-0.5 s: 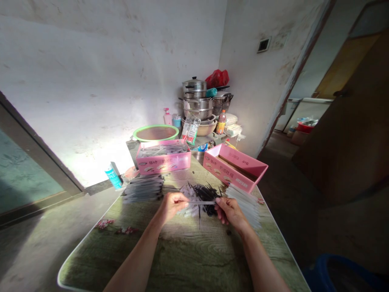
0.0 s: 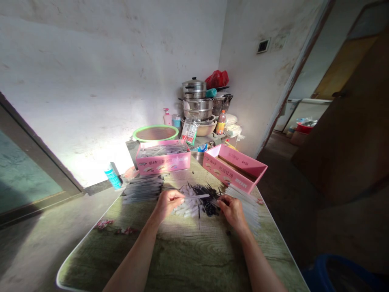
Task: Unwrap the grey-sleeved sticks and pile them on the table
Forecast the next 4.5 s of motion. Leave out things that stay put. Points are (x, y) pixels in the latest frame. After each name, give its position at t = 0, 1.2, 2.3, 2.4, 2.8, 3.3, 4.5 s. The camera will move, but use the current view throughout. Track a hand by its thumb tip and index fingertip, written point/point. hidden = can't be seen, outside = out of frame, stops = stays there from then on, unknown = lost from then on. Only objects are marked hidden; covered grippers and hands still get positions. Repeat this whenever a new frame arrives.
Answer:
grey-sleeved stick: (196, 197) (188, 190) (201, 204) (201, 204) (201, 204) (207, 198) hidden
left hand: (183, 201)/(184, 200) (179, 196)/(179, 194) (191, 208)/(191, 206) (190, 208)/(190, 206) (191, 208)/(190, 205) (187, 202)/(189, 200) (157, 187)/(160, 183)

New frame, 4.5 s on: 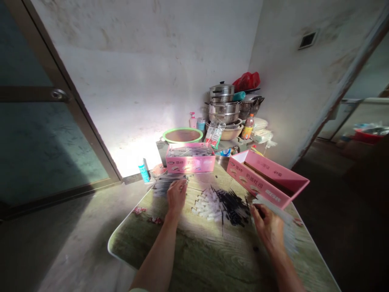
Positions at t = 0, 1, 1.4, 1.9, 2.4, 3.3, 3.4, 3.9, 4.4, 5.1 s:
left hand: (184, 186)/(187, 183) (161, 190)/(163, 188) (170, 190)/(172, 188) (174, 191)/(176, 191) (208, 204)/(210, 204) (211, 208)/(214, 206) (211, 208)/(214, 207) (210, 208)/(213, 207) (210, 209)/(213, 208) (207, 207)/(210, 206)
right hand: (253, 206)/(252, 207) (252, 205)/(251, 207) (252, 205)/(251, 207) (253, 206)/(251, 207) (239, 207)/(237, 206) (244, 205)/(245, 217) (243, 206)/(245, 218) (242, 208)/(243, 214) (241, 208)/(242, 217) (244, 210)/(245, 213)

